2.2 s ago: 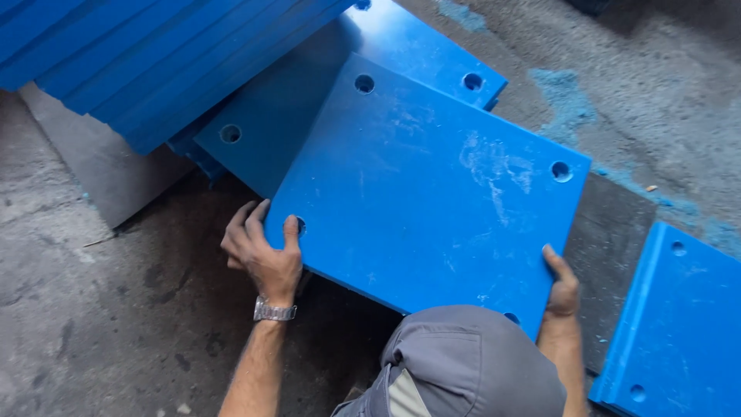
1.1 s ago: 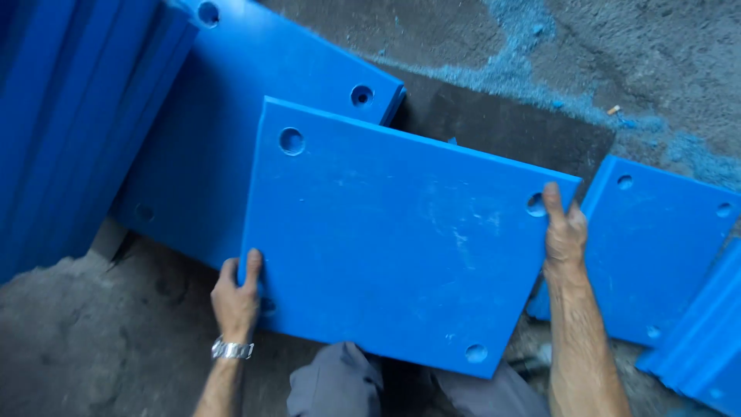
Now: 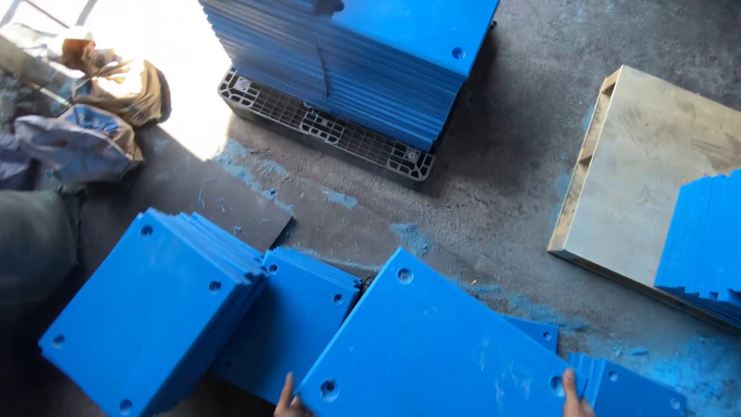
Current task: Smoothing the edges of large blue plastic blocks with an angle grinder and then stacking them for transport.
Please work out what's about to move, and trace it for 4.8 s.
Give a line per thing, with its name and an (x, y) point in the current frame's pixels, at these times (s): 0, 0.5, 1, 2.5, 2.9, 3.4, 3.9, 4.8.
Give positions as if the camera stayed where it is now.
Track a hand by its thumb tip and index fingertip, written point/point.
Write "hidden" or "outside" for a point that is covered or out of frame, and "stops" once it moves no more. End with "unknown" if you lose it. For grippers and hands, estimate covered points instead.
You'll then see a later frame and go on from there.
scuffed blue plastic block with four holes: (438, 368) (491, 252) (493, 188) (481, 167) (469, 167) (465, 163) (456, 162) (458, 168)
left hand: (294, 363)/(322, 357) (409, 233)/(407, 229) (427, 142)/(417, 154) (457, 119)/(432, 101) (450, 118)/(425, 99) (442, 127)/(417, 109) (431, 130)/(408, 112) (431, 138)/(408, 120)
right hand: (568, 357)/(563, 363) (617, 296)/(592, 294) (604, 250)/(576, 247) (526, 272)/(497, 247) (523, 262)/(493, 267) (524, 249)/(529, 267) (517, 166)/(532, 179) (518, 176)/(535, 186)

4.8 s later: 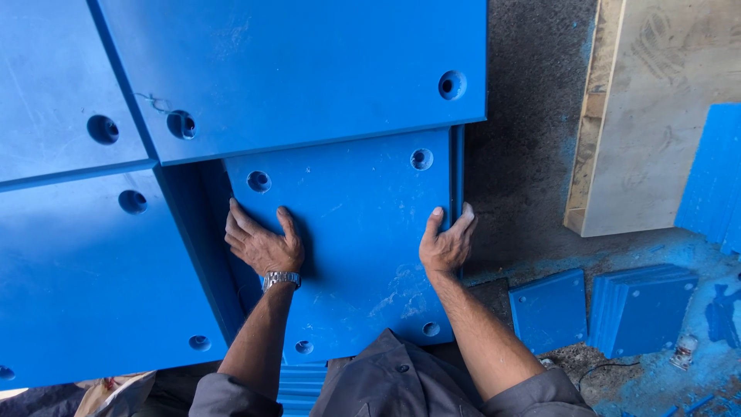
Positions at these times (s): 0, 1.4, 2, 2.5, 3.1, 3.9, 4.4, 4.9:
scuffed blue plastic block with four holes: (345, 247) (349, 247) (362, 237) (372, 193) (321, 212) (243, 120) (273, 212) (193, 247)
left hand: (284, 210)/(230, 202) (284, 213)/(230, 207) (283, 215)/(229, 213) (252, 207)/(193, 205) (237, 383)/(233, 382) (173, 318)/(207, 289) (257, 380)/(284, 351) (220, 386)/(246, 360)
right hand: (439, 211)/(467, 202) (441, 212)/(470, 202) (440, 199)/(469, 187) (428, 188)/(457, 182) (328, 264)/(376, 240) (102, 54)/(118, 4) unknown

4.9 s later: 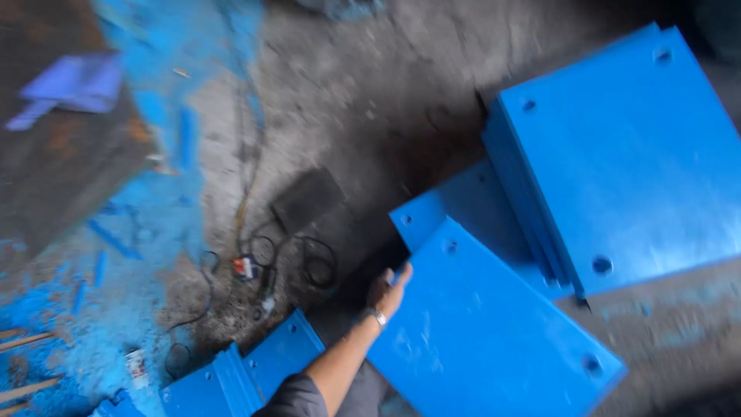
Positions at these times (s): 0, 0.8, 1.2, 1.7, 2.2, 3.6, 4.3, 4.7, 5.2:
scuffed blue plastic block with four holes: (486, 342) (450, 221) (425, 201) (380, 206) stops
left hand: (406, 267)/(392, 276) (400, 162)/(391, 170) (375, 189)/(373, 196) (307, 279)/(308, 287) (308, 354)/(314, 354) (280, 403)/(290, 399) (252, 396)/(263, 390) (242, 354)/(250, 351) (238, 330)/(246, 329)

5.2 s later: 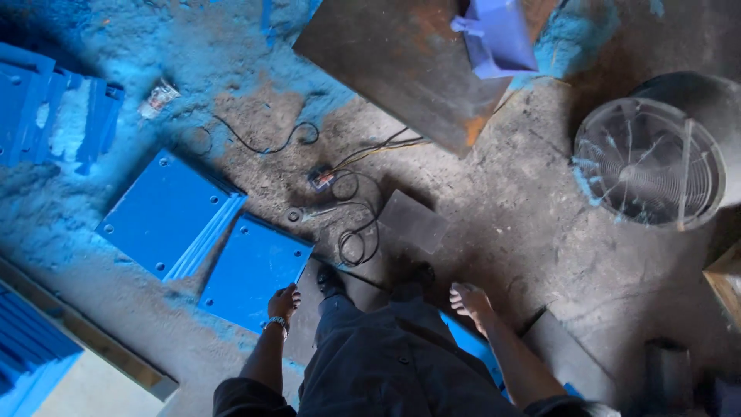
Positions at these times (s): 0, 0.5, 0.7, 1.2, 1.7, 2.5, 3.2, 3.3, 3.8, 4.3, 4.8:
left hand: (294, 278)/(296, 283) (377, 217)/(365, 208) (380, 208)/(363, 187) (398, 234)/(361, 211) (416, 279)/(389, 279) (518, 318)/(520, 324) (587, 154)/(568, 152) (607, 133)/(592, 126) (627, 139)/(612, 128) (600, 150)/(590, 162) (574, 214)/(581, 223)
right hand: (453, 283)/(450, 292) (484, 328)/(476, 332) (485, 341)/(477, 343) (507, 357)/(498, 363) (598, 243)/(588, 249) (584, 171)/(584, 180) (612, 166)/(612, 173) (622, 148)/(620, 153) (670, 104)/(647, 107) (639, 93)/(632, 96) (575, 85)/(579, 93)

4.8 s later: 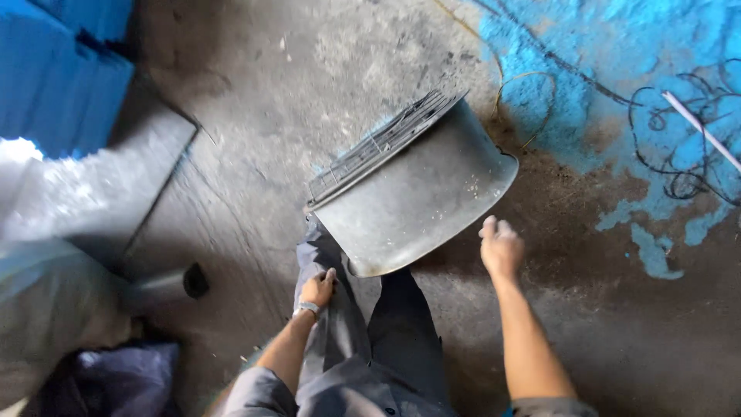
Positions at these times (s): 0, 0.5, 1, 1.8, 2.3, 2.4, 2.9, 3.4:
gray metal drum fan: (412, 185) (403, 202) (407, 211) (429, 214) (434, 221) (436, 222) (439, 212) (444, 214)
left hand: (335, 272)/(335, 283) (351, 300)/(361, 310) (354, 303)/(363, 312) (350, 286)/(359, 291) (348, 283)/(357, 288) (347, 283)/(356, 287) (342, 265)/(349, 272) (347, 268)/(352, 278)
right hand: (493, 219)/(491, 230) (500, 194)/(510, 201) (508, 203)/(512, 211) (542, 236)/(547, 245) (545, 253)/(555, 262) (546, 254)/(555, 263) (548, 254)/(552, 263) (551, 258)/(553, 272)

